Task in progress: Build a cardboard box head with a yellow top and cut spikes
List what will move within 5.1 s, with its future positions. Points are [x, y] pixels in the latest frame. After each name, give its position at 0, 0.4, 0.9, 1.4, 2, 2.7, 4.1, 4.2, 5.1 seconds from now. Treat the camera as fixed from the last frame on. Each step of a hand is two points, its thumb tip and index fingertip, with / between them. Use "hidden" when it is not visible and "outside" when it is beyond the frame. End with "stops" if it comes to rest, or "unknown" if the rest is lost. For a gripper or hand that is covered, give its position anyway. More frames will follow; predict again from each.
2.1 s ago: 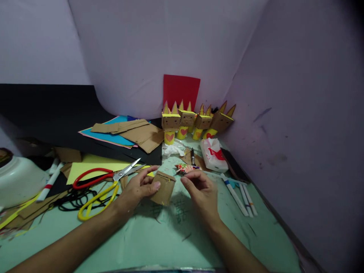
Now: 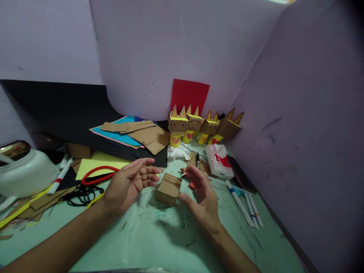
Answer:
small cardboard box: [169, 190] [169, 190] [169, 190] [169, 190] [169, 190] [163, 178] [160, 177] [160, 177] [167, 173]
left hand: [147, 164]/[153, 161] [151, 168]/[162, 166] [149, 177]/[167, 161] [141, 161]/[148, 144] [151, 186]/[157, 169] [166, 196]/[164, 164] [159, 187]/[158, 164] [159, 187]/[158, 165] [152, 184]/[156, 157]
right hand: [177, 193]/[188, 168] [173, 179]/[166, 179] [179, 168]/[177, 174] [188, 176]/[182, 185] [181, 168]/[184, 155] [168, 196]/[173, 165] [164, 191]/[167, 162] [165, 191]/[167, 163] [164, 188]/[173, 163]

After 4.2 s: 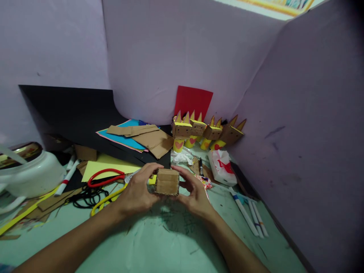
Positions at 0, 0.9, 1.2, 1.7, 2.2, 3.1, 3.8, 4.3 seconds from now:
small cardboard box: [167, 182] [174, 177] [168, 182] [171, 184] [173, 183] [170, 187] [172, 182] [171, 182]
left hand: [165, 191]/[164, 170] [158, 189]/[161, 161] [167, 186]/[164, 170] [170, 195]/[166, 167] [164, 185]/[162, 167] [167, 193]/[166, 169] [156, 169]/[150, 173] [154, 169]/[140, 185]
right hand: [170, 196]/[173, 168] [170, 193]/[179, 167] [166, 198]/[172, 167] [176, 182]/[173, 172] [182, 176]/[170, 174] [177, 174]/[159, 183] [177, 181]/[172, 173] [176, 182]/[172, 171]

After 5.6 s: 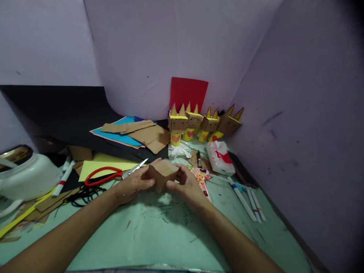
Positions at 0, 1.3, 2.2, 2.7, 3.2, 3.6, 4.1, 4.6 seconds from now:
small cardboard box: [163, 174] [162, 180] [155, 175] [158, 174] [167, 174] [164, 175] [160, 173] [160, 179]
left hand: [156, 181]/[163, 161] [162, 174]/[161, 167] [146, 160]/[158, 161] [150, 162]/[159, 163] [160, 168]/[165, 169] [162, 191]/[165, 167] [160, 183]/[159, 164] [158, 194]/[157, 163]
right hand: [165, 185]/[169, 167] [165, 179]/[165, 170] [173, 175]/[167, 165] [171, 174]/[167, 162] [161, 187]/[170, 163] [163, 193]/[163, 167] [185, 162]/[182, 161] [171, 189]/[174, 183]

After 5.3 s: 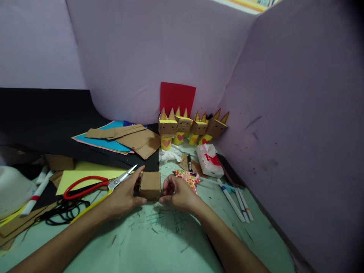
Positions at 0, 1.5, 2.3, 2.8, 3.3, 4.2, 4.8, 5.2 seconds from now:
scissors with red and yellow handles: [110, 185] [110, 185] [110, 185] [110, 185] [110, 185] [110, 185] [106, 189] [103, 193]
left hand: [147, 200]/[144, 167] [142, 194]/[147, 174] [124, 166]/[122, 168] unknown
right hand: [160, 204]/[164, 191] [161, 205]/[170, 191] [171, 205]/[176, 197] unknown

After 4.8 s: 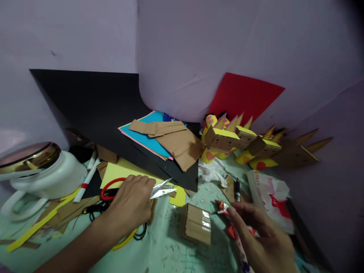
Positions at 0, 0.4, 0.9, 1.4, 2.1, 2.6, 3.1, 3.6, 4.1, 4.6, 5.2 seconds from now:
small cardboard box: [197, 225] [197, 225] [197, 225] [197, 225] [197, 225] [197, 225] [199, 235] [200, 236] [200, 237] [202, 239] [202, 239]
small yellow paper square: [178, 196] [178, 198] [172, 194] [203, 197] [200, 229] [200, 229] [200, 230] [201, 229] [201, 230] [210, 235] [206, 226]
scissors with red and yellow handles: [142, 196] [139, 200] [131, 209] [130, 200] stops
left hand: [145, 196]/[152, 196] [140, 208]/[147, 202] [128, 224]/[141, 210] [184, 195]/[181, 199] unknown
right hand: [229, 211]/[230, 207] [185, 187]/[175, 185] [180, 182]/[178, 187] [210, 191]/[213, 188] [212, 227]/[215, 224] [210, 226]/[212, 226] [205, 244]/[205, 222] [205, 246]/[207, 220] [205, 253]/[208, 220] [234, 257]/[228, 214] [259, 246]/[256, 242]

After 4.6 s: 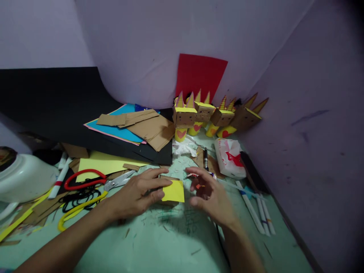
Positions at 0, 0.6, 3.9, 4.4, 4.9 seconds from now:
small cardboard box: [168, 196] [168, 196] [164, 192] [165, 188] [166, 187]
small yellow paper square: [173, 190] [169, 185] [147, 171] stops
floral-patterned glue gun: [204, 180] [204, 180] [199, 194] [196, 195] [196, 198]
left hand: [162, 190]/[172, 184] [162, 181]/[165, 178] [162, 207]/[169, 183] [167, 203]/[171, 179] [168, 204]/[170, 178]
right hand: [185, 197]/[187, 172] [214, 190]/[216, 190] [195, 218]/[193, 200] [192, 218]/[192, 206] [193, 219]/[194, 215]

